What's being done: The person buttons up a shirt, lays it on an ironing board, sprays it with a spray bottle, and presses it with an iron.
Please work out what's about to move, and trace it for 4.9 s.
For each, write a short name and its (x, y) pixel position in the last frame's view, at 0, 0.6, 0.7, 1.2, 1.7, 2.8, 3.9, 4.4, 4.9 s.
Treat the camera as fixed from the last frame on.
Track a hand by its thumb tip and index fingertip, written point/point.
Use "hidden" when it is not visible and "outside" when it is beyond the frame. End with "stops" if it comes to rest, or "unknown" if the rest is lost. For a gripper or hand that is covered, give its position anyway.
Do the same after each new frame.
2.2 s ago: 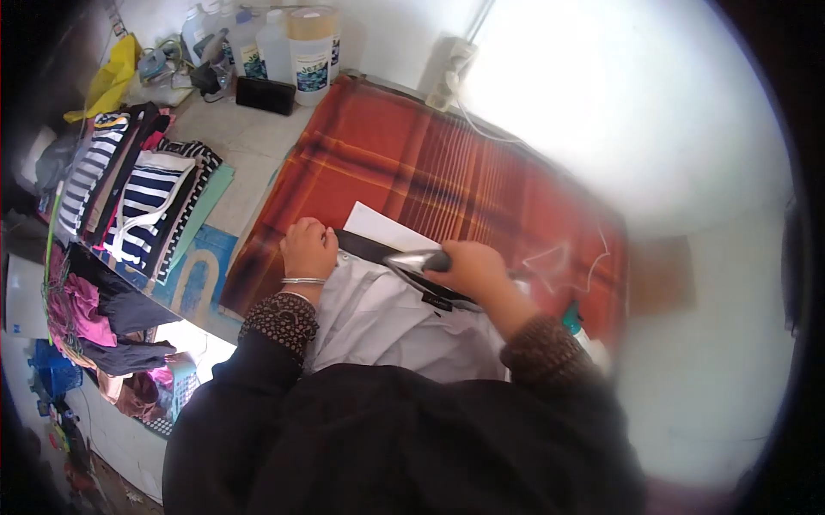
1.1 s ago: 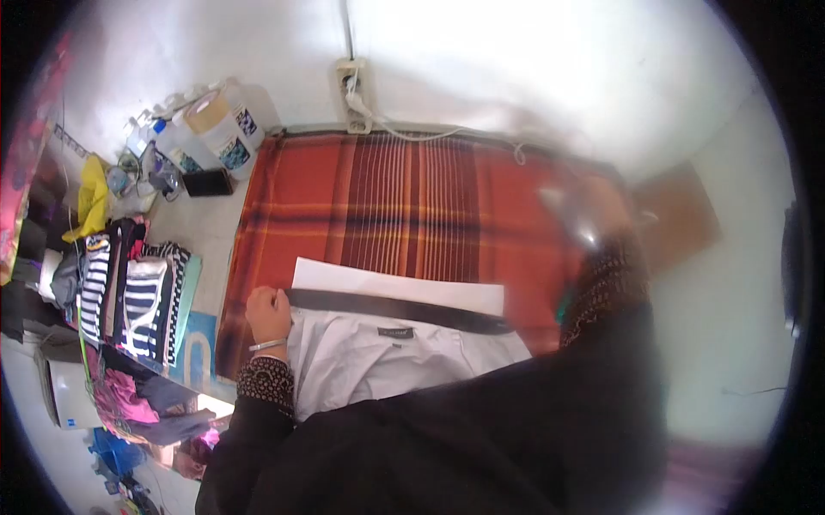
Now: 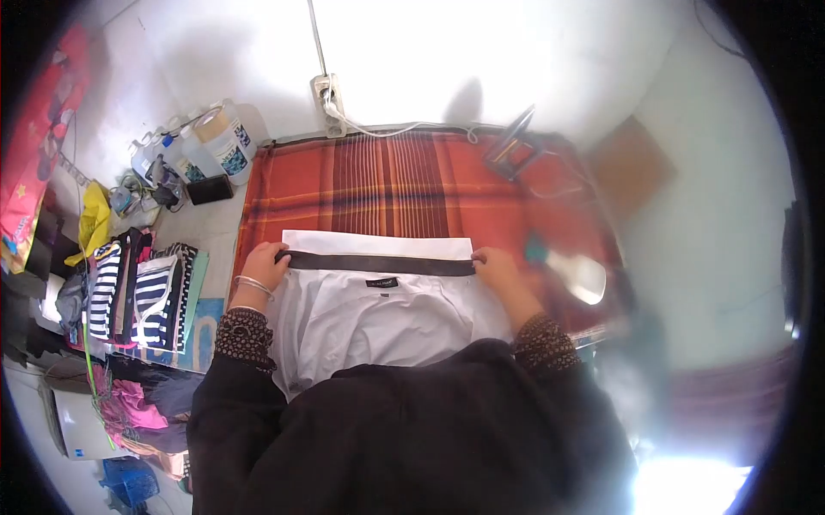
white button-up shirt: (380, 315) (395, 427) (424, 453) (524, 477) (518, 512) outside outside hidden outside
left hand: (286, 261)/(285, 249) (196, 385)/(191, 375) (212, 410)/(207, 399) (497, 458)/(502, 447) (547, 514)/(523, 501) (250, 479)/(242, 468) outside outside outside
right hand: (477, 264)/(477, 249) (560, 346)/(549, 336) (582, 386)/(572, 379) outside (567, 476)/(550, 456) outside outside unknown

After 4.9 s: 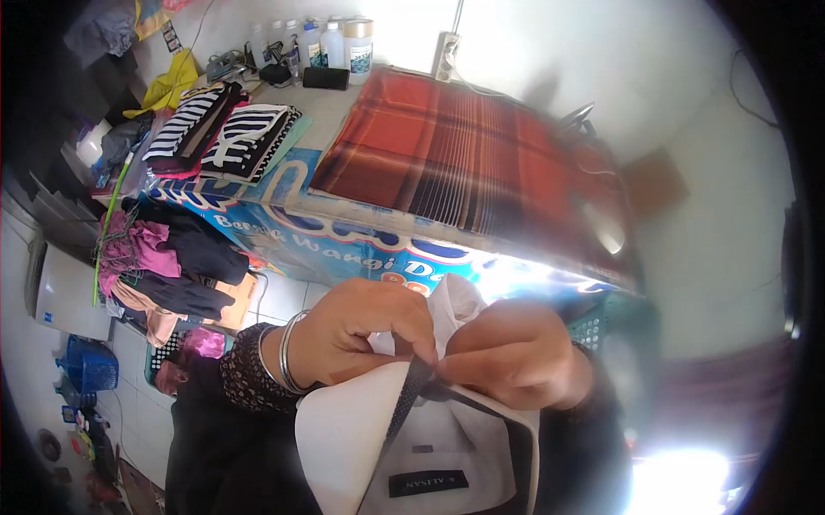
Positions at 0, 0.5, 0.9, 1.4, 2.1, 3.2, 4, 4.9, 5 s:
white button-up shirt: (425, 418) (416, 404) (418, 392) (431, 372) (440, 231) (558, 94) (480, 115) (452, 173) (453, 173)
left hand: (417, 373)/(424, 362) (403, 336)/(402, 321) (406, 344)/(419, 330) (427, 328)/(438, 305) (338, 271)/(344, 250) outside (297, 128)/(304, 122) (444, 238)/(432, 241) (440, 246)/(428, 245)
right hand: (458, 375)/(447, 364) (446, 358)/(436, 338) (437, 352)/(428, 327) (458, 320)/(460, 297) (530, 244)/(530, 224) (708, 59)/(712, 49) (600, 215)/(595, 200) (448, 243)/(449, 239) (452, 244)/(454, 241)

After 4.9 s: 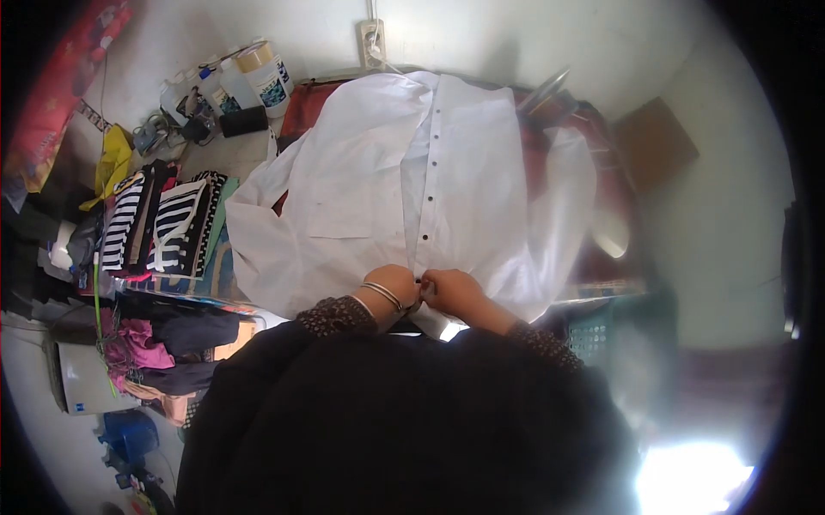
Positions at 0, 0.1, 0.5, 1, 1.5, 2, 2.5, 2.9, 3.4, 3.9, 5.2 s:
white button-up shirt: (412, 200) (415, 198) (416, 200) (413, 196) (413, 197) (412, 194) (416, 194) (414, 194) (412, 193) (410, 190) (404, 184)
left hand: (419, 283)/(407, 286) (417, 290)/(404, 289) (402, 278)/(391, 275) (402, 278)/(398, 275) (402, 277)/(398, 275) (406, 274)/(402, 273) (409, 275)/(410, 276) (416, 229)/(404, 228) (403, 233)/(396, 232) (407, 227)/(400, 229) (414, 229)/(414, 236)
right hand: (424, 289)/(425, 282) (429, 289)/(432, 282) (420, 282)/(423, 277) (408, 275)/(412, 278) (411, 273)/(412, 277) (410, 271)/(411, 277) (415, 271)/(417, 273) (428, 235)/(431, 232) (419, 236)/(427, 234) (413, 231)/(417, 232) (421, 229)/(427, 229)

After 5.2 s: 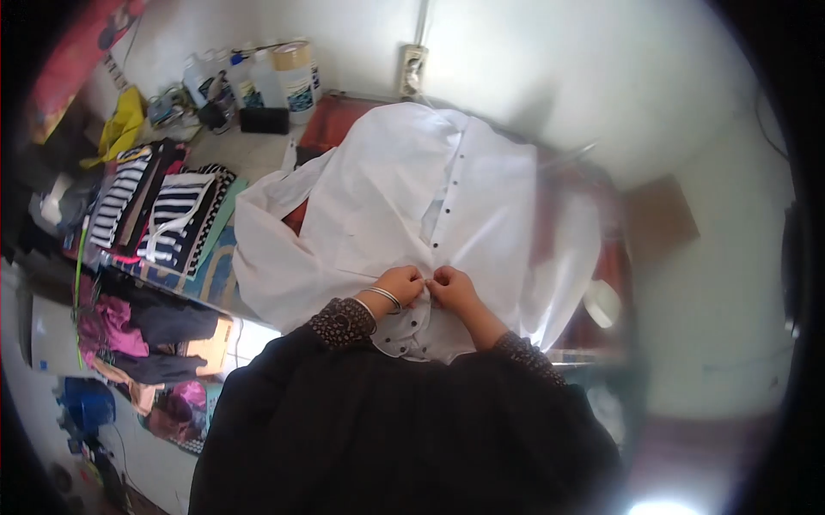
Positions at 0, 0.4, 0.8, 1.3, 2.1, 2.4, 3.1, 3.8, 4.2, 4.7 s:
white button-up shirt: (423, 229) (426, 220) (428, 218) (428, 215) (426, 215) (428, 215) (428, 217) (427, 218) (431, 211) (434, 208)
left hand: (425, 279)/(423, 284) (436, 238)/(426, 231) (422, 230)/(414, 223) (426, 222)/(422, 218) (424, 227)/(428, 230) (431, 238)/(427, 237) (434, 239)/(428, 240) (437, 214)/(431, 210) (434, 206)/(430, 197) (440, 201)/(432, 202)
right hand: (431, 277)/(435, 278) (440, 246)/(445, 243) (435, 242)/(443, 243) (434, 241)/(442, 242) (432, 235)/(435, 238) (433, 237)/(437, 242) (436, 238)/(437, 242) (440, 235)/(443, 231) (447, 210)/(450, 211) (441, 204)/(443, 207)

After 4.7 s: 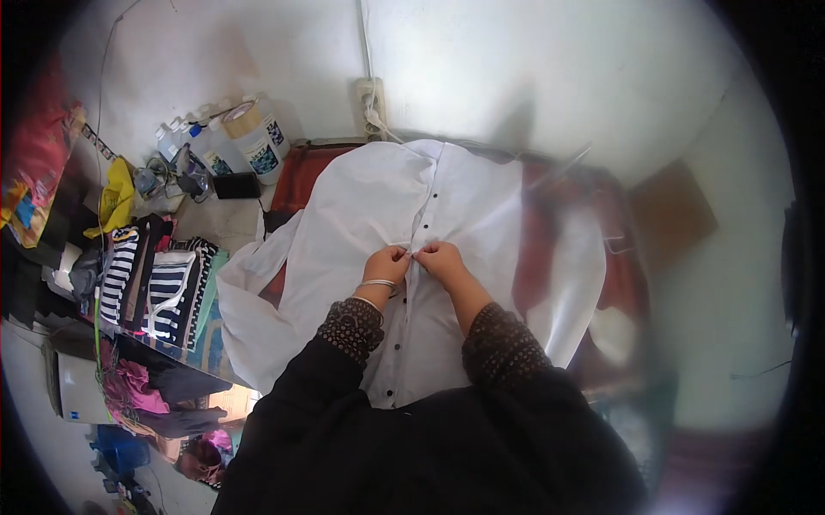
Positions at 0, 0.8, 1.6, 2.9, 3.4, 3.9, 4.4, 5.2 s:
white button-up shirt: (407, 261) (408, 262) (407, 276) (418, 377) (418, 304) (419, 288) (416, 291) (397, 324)
left hand: (411, 254)/(405, 254) (411, 258)/(406, 259) (358, 277)/(361, 262) (359, 390)/(354, 386) (430, 247)/(418, 244) (441, 221)/(442, 218) (396, 208)/(397, 194) (379, 233)/(390, 230)
right hand: (415, 255)/(420, 256) (415, 256)/(419, 262) (458, 293)/(467, 274) (530, 422)/(534, 411) (457, 285)/(462, 280) (442, 203)/(444, 203) (427, 223)/(423, 219) (408, 236)/(405, 235)

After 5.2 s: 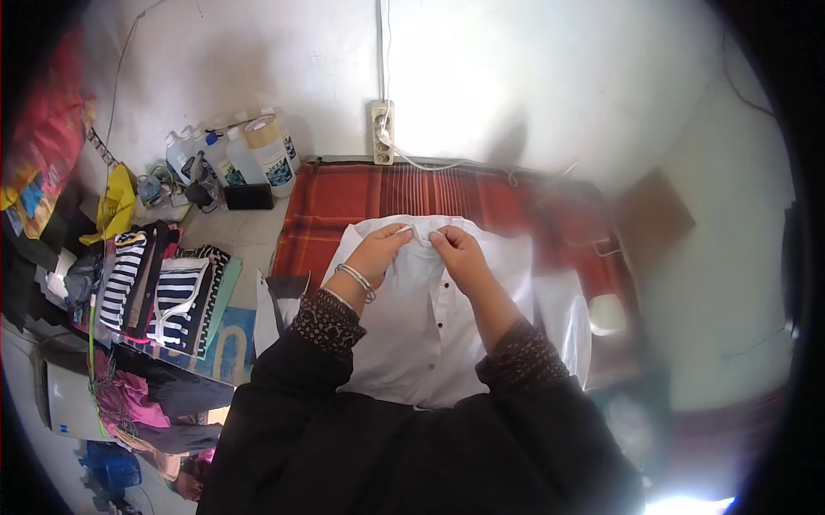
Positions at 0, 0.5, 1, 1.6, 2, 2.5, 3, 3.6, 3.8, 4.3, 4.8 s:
white button-up shirt: (425, 315) (432, 313) (432, 304) (433, 298) (435, 305) (432, 309) (432, 306) stops
left hand: (410, 234)/(418, 232) (416, 239)/(432, 239) (425, 217)/(426, 218) (444, 314)/(429, 317) (435, 323)/(425, 318) (431, 317)/(426, 317) unknown
right hand: (433, 237)/(429, 237) (438, 241)/(425, 239) (445, 211)/(445, 207) (466, 307)/(467, 307) (442, 326)/(448, 322) (436, 318)/(439, 319) (434, 317)/(438, 322) (436, 317)/(438, 323) (439, 318)/(440, 322) (441, 319)/(442, 320) (450, 285)/(452, 283)

